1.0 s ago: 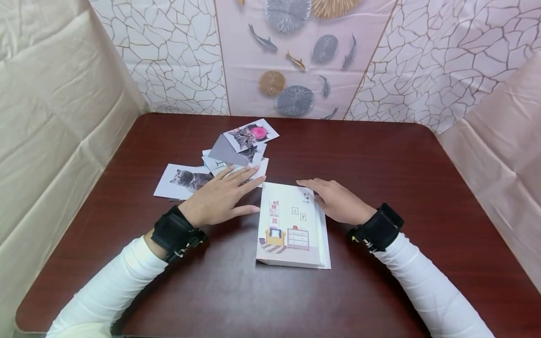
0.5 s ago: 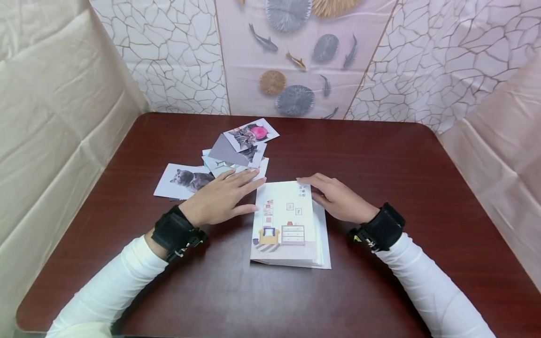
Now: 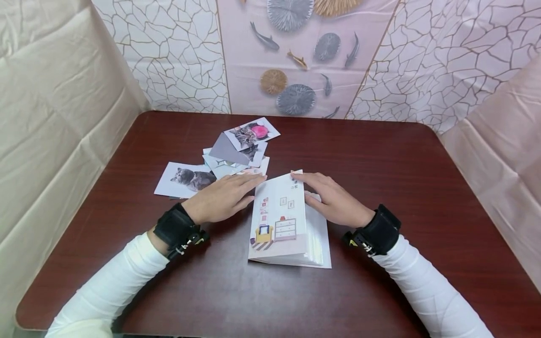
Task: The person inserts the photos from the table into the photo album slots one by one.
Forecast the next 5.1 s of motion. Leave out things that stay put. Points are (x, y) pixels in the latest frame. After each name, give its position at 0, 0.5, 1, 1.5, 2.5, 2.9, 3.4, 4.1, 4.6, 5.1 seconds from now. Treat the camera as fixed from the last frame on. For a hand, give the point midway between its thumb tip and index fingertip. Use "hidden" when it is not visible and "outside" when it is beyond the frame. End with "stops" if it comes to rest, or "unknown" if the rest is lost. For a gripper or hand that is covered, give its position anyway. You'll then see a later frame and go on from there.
white photo album with illustrated cover: (286, 222) (285, 226) (283, 227) (283, 230) (270, 230) (264, 233) (270, 242) (272, 244) stops
left hand: (266, 188) (267, 190) (268, 183) (267, 176) (235, 173) (233, 185) (234, 205) (236, 210) (239, 210) (247, 185)
right hand: (302, 186) (294, 194) (290, 199) (285, 207) (290, 213) (294, 211) (300, 212) stops

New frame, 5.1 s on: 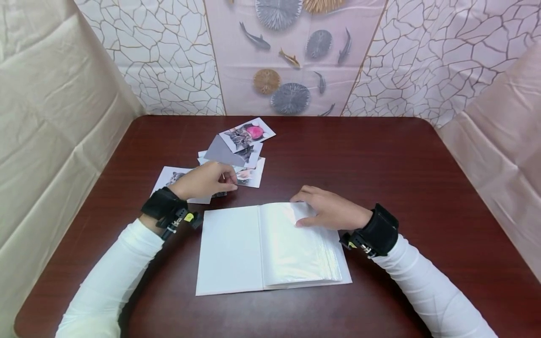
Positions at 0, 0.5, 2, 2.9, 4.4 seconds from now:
photo of tabby cat with pink heart: (248, 134) (248, 134) (249, 133) (247, 135) (257, 167)
left hand: (242, 187) (237, 163) (233, 135) (228, 135) (240, 156)

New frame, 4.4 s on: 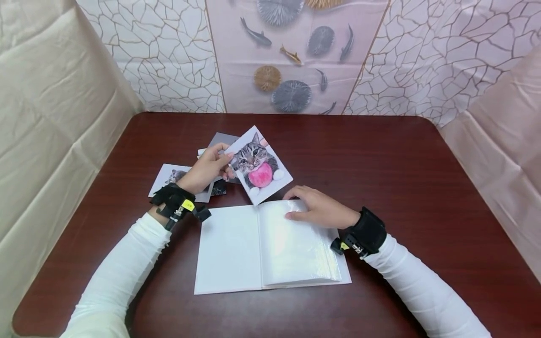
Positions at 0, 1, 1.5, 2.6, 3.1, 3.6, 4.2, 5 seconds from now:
photo of tabby cat with pink heart: (257, 165) (262, 167) (266, 168) (276, 170) (280, 172) (278, 174) (277, 175) (277, 179)
left hand: (240, 154) (248, 150) (254, 150) (266, 162) (270, 163) (267, 169) (268, 155) (267, 160)
right hand: (290, 209) (301, 202) (301, 200) (304, 196) (303, 191) stops

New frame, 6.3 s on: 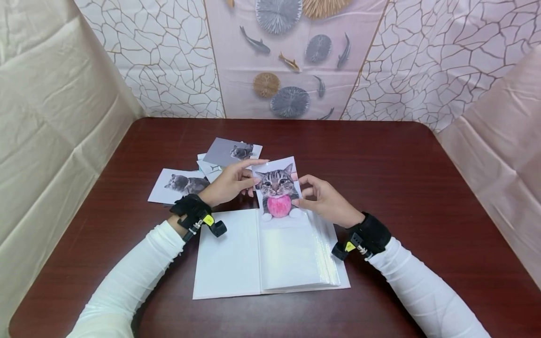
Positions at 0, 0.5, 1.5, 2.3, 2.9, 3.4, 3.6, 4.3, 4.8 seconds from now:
photo of tabby cat with pink heart: (278, 192) (279, 200) (280, 205) (280, 213) (281, 217) (281, 221) (281, 223) (283, 230) (285, 235)
left hand: (269, 171) (269, 176) (271, 181) (273, 188) (274, 191) (275, 193) (275, 194) (276, 199) (277, 203)

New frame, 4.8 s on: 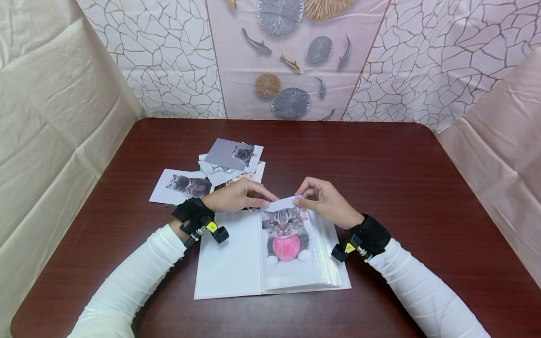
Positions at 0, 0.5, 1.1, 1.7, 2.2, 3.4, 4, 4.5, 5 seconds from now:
photo of tabby cat with pink heart: (286, 236) (286, 242) (286, 243) (280, 239) (271, 239) hidden hidden hidden hidden
left hand: (278, 203) (279, 207) (279, 208) (277, 203) (275, 199) (244, 200) (234, 210) stops
right hand: (302, 199) (301, 200) (298, 197) (291, 194) (286, 199) (287, 214) (288, 216) (285, 210) (273, 179)

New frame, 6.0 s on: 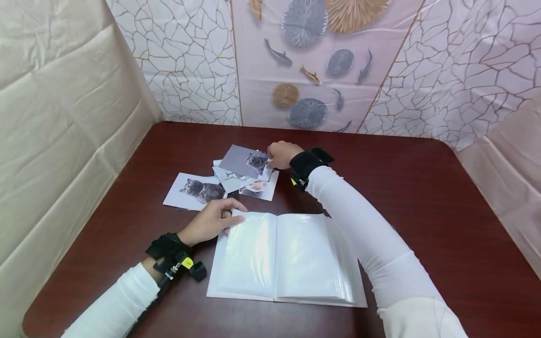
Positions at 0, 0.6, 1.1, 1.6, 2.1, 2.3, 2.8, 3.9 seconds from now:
photo of gray cat on gray background: (244, 161) (244, 161) (246, 160) (252, 160) (253, 160) (254, 165) (262, 165) (253, 170)
right hand: (275, 163) (266, 159) (266, 160) (274, 158) (278, 160) (280, 167) (288, 173) (281, 184)

